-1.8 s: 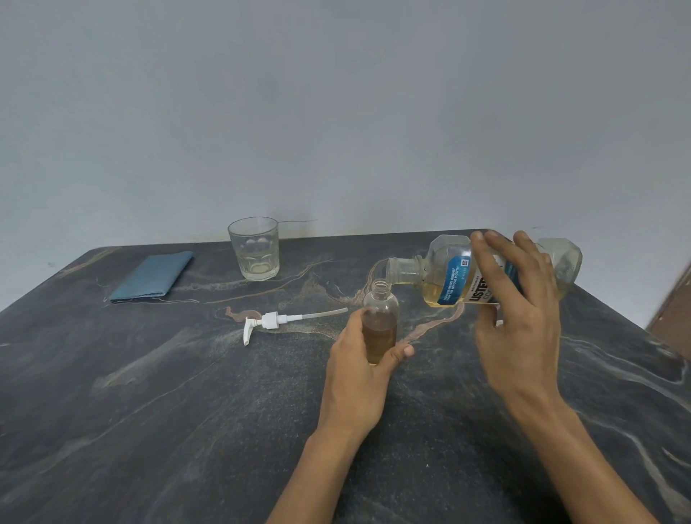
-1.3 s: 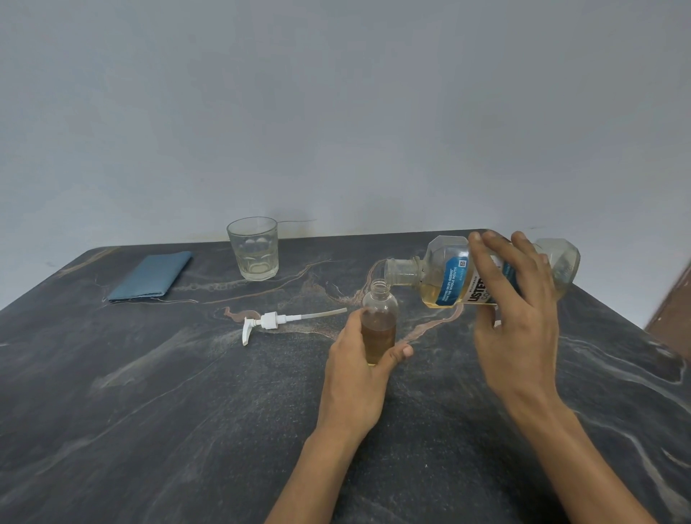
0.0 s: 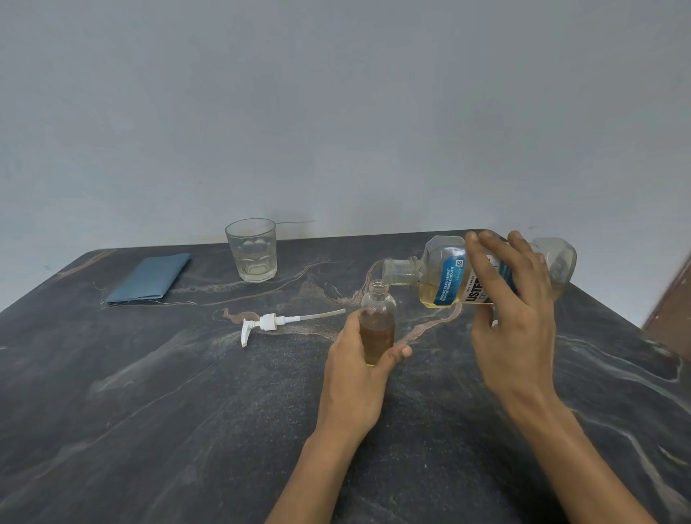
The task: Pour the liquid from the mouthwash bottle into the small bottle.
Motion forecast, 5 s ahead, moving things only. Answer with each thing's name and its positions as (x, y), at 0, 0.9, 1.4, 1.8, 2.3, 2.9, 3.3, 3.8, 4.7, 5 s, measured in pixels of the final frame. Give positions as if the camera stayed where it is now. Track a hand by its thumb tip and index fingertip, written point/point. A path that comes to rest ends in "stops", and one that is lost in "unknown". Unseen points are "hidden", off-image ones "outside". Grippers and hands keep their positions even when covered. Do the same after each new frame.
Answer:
right hand: (495, 305)/(479, 235) (496, 304)/(481, 235) (497, 304)/(480, 235) (495, 305)/(478, 236) (496, 305)/(480, 234) (497, 302)/(479, 233) (498, 303)/(479, 233) (497, 302)/(479, 233) (494, 304)/(484, 234) (479, 307)/(488, 234)

